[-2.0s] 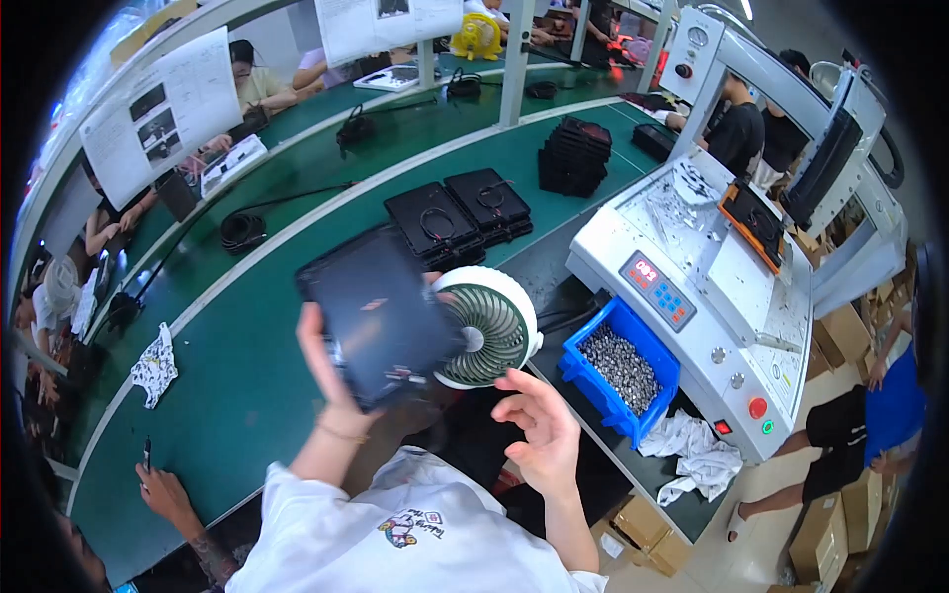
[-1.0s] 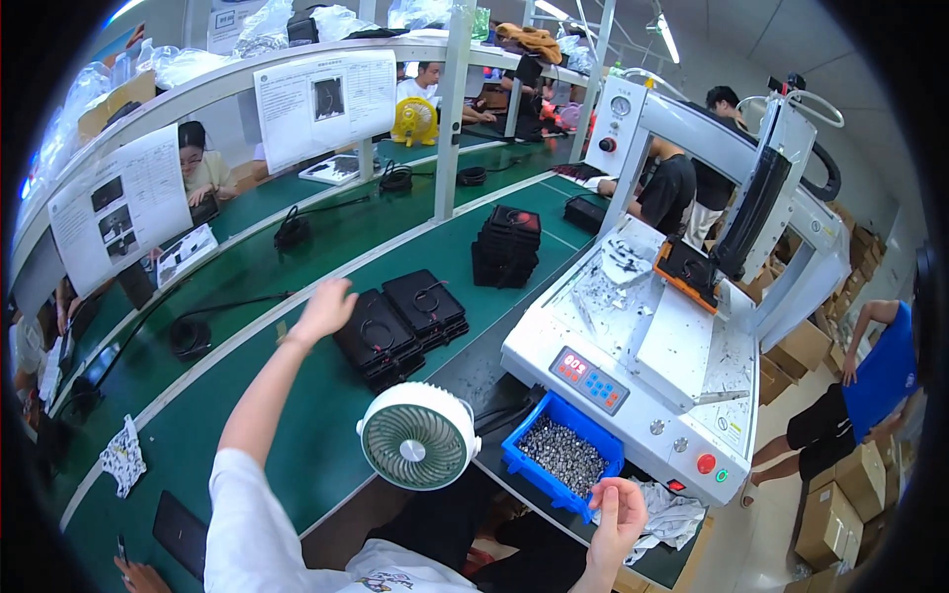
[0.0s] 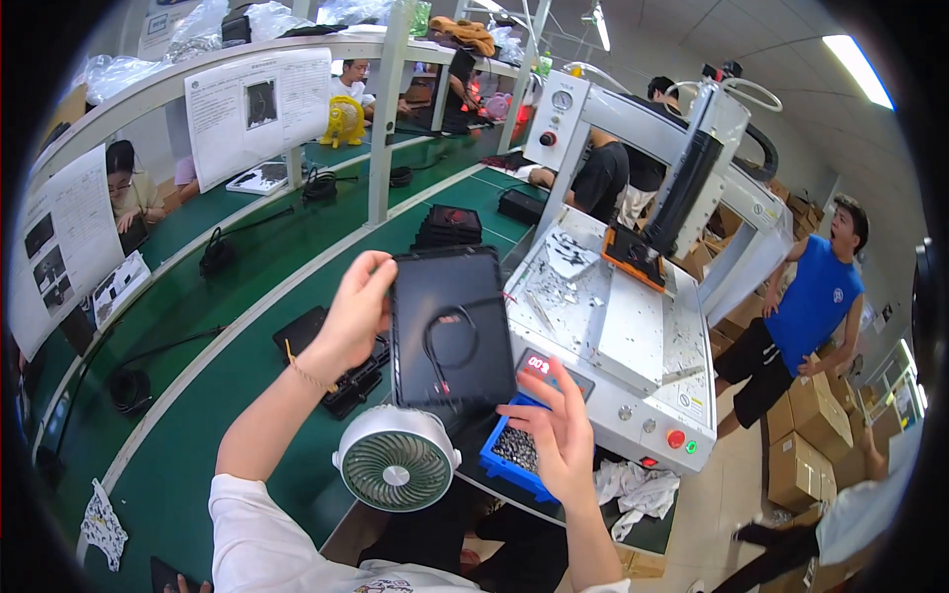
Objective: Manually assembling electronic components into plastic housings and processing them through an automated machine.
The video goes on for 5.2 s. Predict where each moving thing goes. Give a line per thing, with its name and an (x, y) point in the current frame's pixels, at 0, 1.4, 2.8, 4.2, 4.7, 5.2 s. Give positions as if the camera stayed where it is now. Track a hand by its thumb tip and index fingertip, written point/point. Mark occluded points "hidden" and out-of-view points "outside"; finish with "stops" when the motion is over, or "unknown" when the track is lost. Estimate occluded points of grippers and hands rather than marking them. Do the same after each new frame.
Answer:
black plastic housing with cable: (451, 326) (486, 406) (496, 420) (455, 366) (458, 371) (490, 406)
small metal nut: hidden (568, 457) (521, 490) hidden hidden hidden
left hand: (392, 262)/(397, 266) (468, 422)/(439, 350) (485, 434)/(459, 366) (421, 372)/(411, 326) (400, 370)/(393, 327) (467, 426)/(444, 356)
right hand: (534, 414)/(549, 367) (574, 460)/(579, 446) (521, 504)/(528, 486) (587, 497)/(592, 493) (557, 464)/(559, 456) (578, 480)/(582, 466)

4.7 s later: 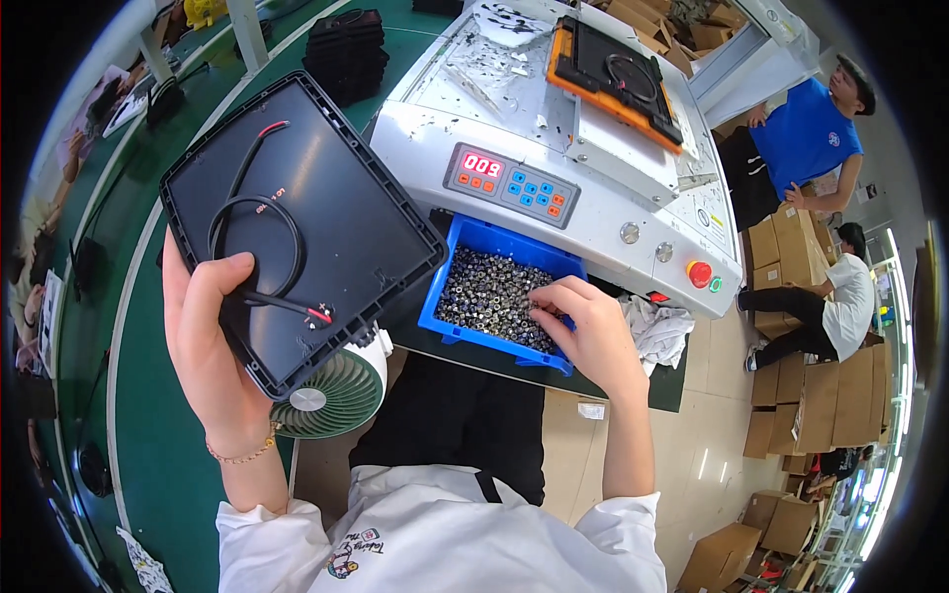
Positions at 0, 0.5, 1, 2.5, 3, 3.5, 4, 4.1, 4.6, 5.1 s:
black plastic housing with cable: (300, 230) (401, 278) (423, 303) (738, 110) (721, 128) (622, 82) (633, 63) stops
black plastic housing with cable: (618, 74) (618, 74) (618, 74) (608, 84) (624, 45) (406, 12) (459, 135) (514, 194) (600, 392) (566, 440)
small metal nut: hidden (576, 349) (495, 408) hidden hidden hidden hidden hidden hidden hidden
left hand: (236, 257)/(225, 188) (372, 310)/(314, 198) (412, 331)/(346, 213) (641, 74)/(588, 44) (669, 66)/outside (516, 7)/outside (500, 173)/(376, 46) (549, 233)/(425, 66) (596, 421)/(544, 230) (476, 337)/(582, 363)
right hand: (539, 312)/(541, 300) (575, 350)/(580, 331) (510, 416)/(504, 400) (716, 154)/(775, 139) (677, 137)/(750, 144) (557, 61)/(650, 71) (670, 305)/(716, 290) (668, 300)/(717, 287) (677, 334)/(705, 300) (651, 382)/(639, 332)

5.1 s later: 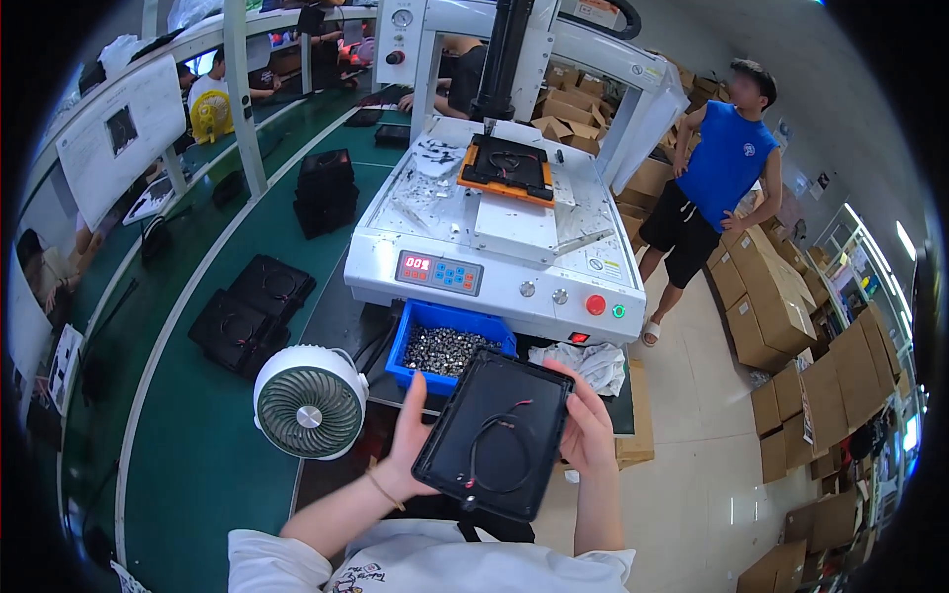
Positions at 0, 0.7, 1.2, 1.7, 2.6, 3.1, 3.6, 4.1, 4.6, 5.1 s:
black plastic housing with cable: (495, 433) (407, 363) (418, 383) (407, 389) (416, 409) (197, 561) outside outside hidden hidden
left hand: (419, 366)/(505, 384) (364, 366)/(437, 329) (394, 398)/(454, 340) (390, 410)/(441, 345) (380, 447)/(427, 382) (166, 578)/(171, 559) (215, 561)/(233, 567) (378, 468)/(381, 465) (370, 483)/(376, 482) (412, 472)/(415, 471)
right hand: (567, 390)/(553, 359) (552, 501)/(564, 486) (487, 469)/(485, 459) (474, 461)/(470, 464) (478, 461)/(482, 447) (467, 445)/(444, 456) (535, 443)/(527, 448) (519, 457)/(506, 459) (501, 491)/(489, 494) (556, 488)/(545, 486)

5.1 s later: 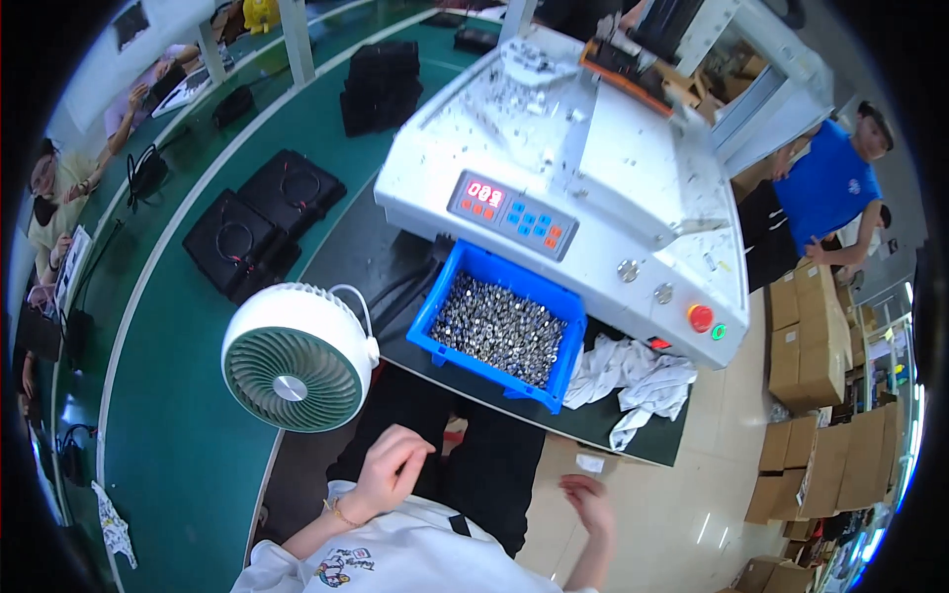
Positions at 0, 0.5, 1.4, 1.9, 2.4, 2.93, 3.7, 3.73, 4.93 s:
black plastic housing with cable: (292, 191) (292, 191) (309, 148) (384, 177) (475, 282) (506, 304) (486, 299) (483, 301) (469, 266)
small metal nut: hidden hidden (553, 313) (570, 341) (596, 385) (504, 431) (497, 423) (498, 423) hidden
left hand: (427, 450)/(430, 450) (243, 406)/(251, 399) (276, 116)/(278, 122) (322, 105)/(340, 122) (443, 322)/(413, 207) (483, 343)/(446, 233) (473, 336)/(440, 243) (472, 335)/(439, 243) (439, 273)/(466, 232)
right hand: (575, 484)/(565, 478) (543, 316)/(542, 303) (560, 308)/(561, 295) (478, 218)/(472, 212) (599, 383)/(599, 371) (520, 439)/(517, 423) (507, 435)/(512, 420) (506, 435)/(511, 420) (475, 380)/(572, 230)

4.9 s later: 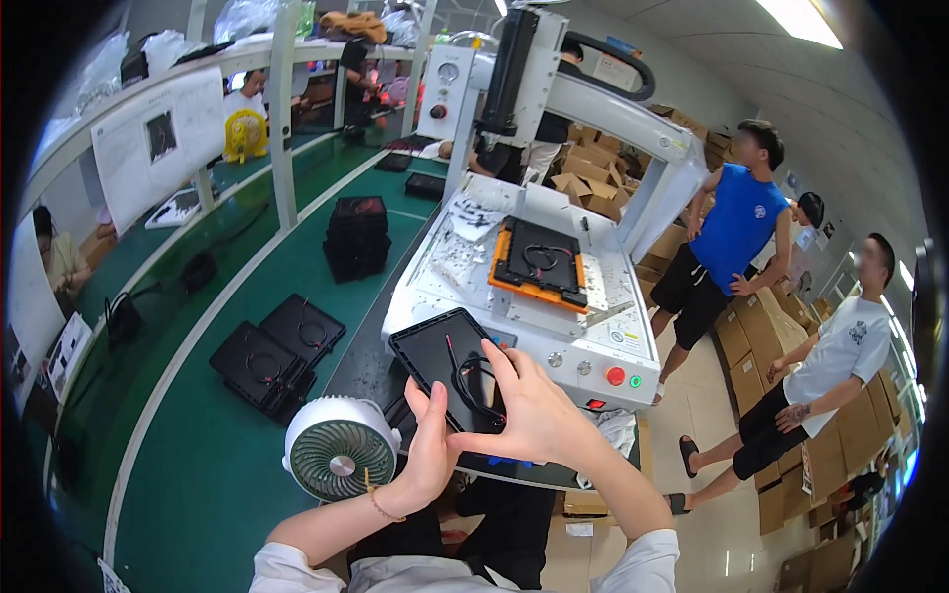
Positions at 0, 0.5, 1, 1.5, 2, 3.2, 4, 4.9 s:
black plastic housing with cable: (541, 258) (547, 256) (534, 220) (390, 239) (419, 294) (510, 475) (520, 465) (534, 460)
black plastic housing with cable: (452, 369) (655, 351) (620, 278) (547, 253) (573, 242) stops
left hand: (431, 379)/(439, 355) (572, 274)/(506, 234) (561, 228)/(491, 200) (427, 247)/(360, 213) (428, 323)/(373, 248) (496, 474)/(501, 455) (497, 458)/(495, 448) (514, 460)/(514, 450)
right hand: (461, 439)/(501, 342) (626, 390)/(677, 335) (582, 300)/(638, 274) (502, 249)/(568, 239) (606, 398)/(635, 380) (556, 459)/(546, 432) (590, 470)/(596, 471) (558, 444)/(568, 434)

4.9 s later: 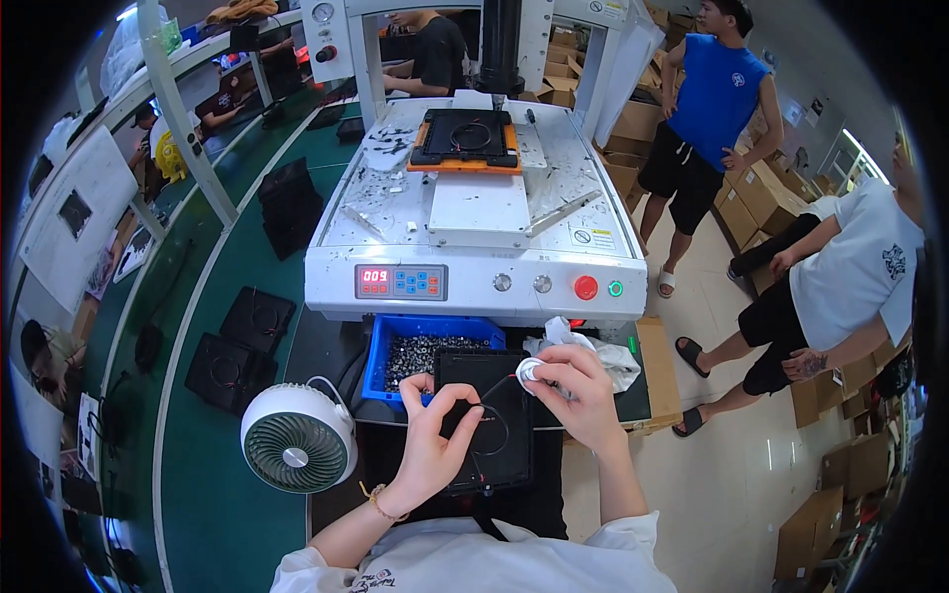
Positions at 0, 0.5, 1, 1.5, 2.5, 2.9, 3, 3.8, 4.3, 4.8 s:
black plastic housing with cable: (483, 420) (486, 422) (486, 424) (477, 424) (438, 434) (379, 421) (375, 419) (349, 409) (370, 418) (367, 427)
white cleaning rag: (581, 360) (574, 361) (573, 363) (558, 357) (508, 385) stops
left hand: (478, 413)/(474, 403) (478, 419)/(476, 409) (480, 421)/(476, 411) (470, 417)/(466, 408) (432, 431)/(359, 370) (346, 420)/(407, 392) (329, 421)/(407, 377) (308, 435)/(359, 351) (333, 453)/(387, 364) (325, 467)/(383, 374)
right hand: (530, 384)/(537, 372) (527, 386)/(537, 375) (530, 383)/(535, 374) (571, 366)/(578, 354) (464, 419)/(436, 401) (451, 474)/(411, 448) (463, 495)/(424, 475) (444, 472)/(442, 461) (447, 467)/(448, 472) (441, 472)/(439, 462)

